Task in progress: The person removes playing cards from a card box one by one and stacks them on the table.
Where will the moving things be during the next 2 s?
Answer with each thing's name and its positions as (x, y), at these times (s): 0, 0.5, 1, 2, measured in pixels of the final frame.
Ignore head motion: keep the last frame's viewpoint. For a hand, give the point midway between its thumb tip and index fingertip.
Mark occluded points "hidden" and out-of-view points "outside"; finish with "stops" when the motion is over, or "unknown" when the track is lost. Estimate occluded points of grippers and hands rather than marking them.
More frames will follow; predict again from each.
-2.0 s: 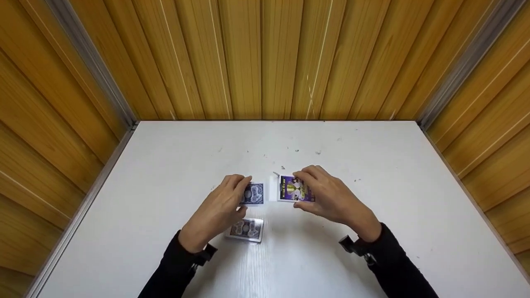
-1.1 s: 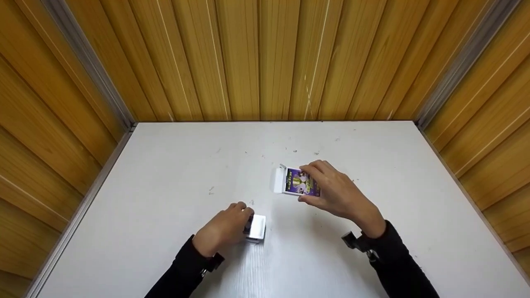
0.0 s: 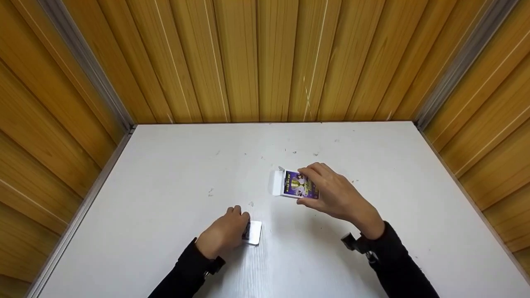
purple card box: (298, 185) (298, 185) (297, 187) (280, 205)
left hand: (245, 233) (246, 235) (254, 202) (265, 205)
right hand: (302, 191) (302, 192) (301, 192) (281, 208)

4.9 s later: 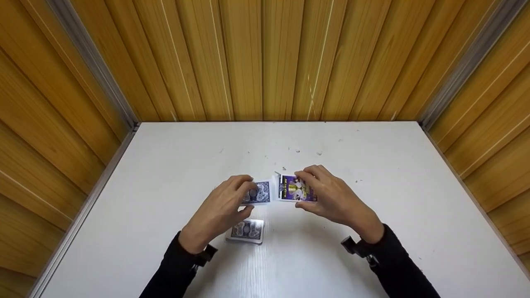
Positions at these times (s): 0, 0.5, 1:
blue-backed playing card: (255, 193) (247, 198) (246, 212)
left hand: (258, 201) (249, 202) (246, 216)

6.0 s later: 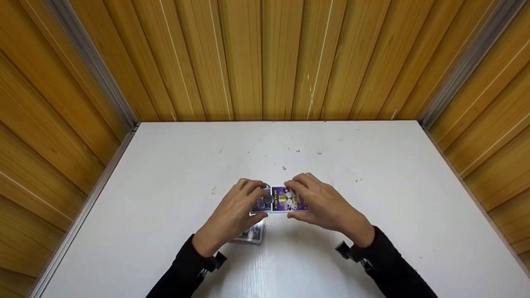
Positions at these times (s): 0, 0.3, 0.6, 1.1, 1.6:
purple card box: (287, 199) (290, 196) (296, 190) (303, 182) (304, 182)
blue-backed playing card: (263, 200) (260, 196) (256, 192) (250, 203) (251, 218)
left hand: (272, 210) (267, 206) (258, 202) (253, 214) (252, 223)
right hand: (289, 203) (293, 200) (300, 195) (308, 189) (308, 188)

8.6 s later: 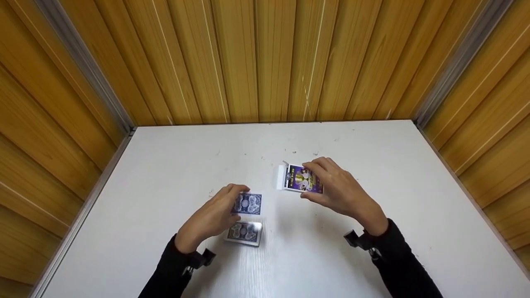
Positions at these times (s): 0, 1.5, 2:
blue-backed playing card: (246, 204) (250, 232) (252, 233)
left hand: (246, 207) (244, 231) (243, 229)

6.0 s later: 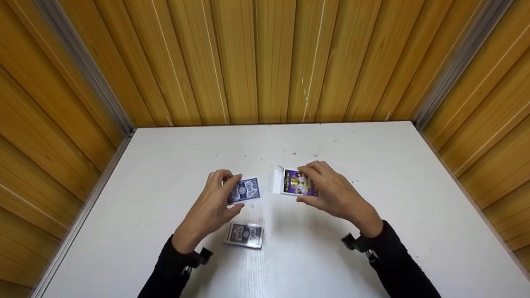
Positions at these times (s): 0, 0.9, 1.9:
purple card box: (298, 183) (307, 175) (305, 177)
blue-backed playing card: (243, 190) (241, 214) (249, 234)
left hand: (246, 194) (241, 217) (246, 236)
right hand: (302, 188) (311, 181) (310, 182)

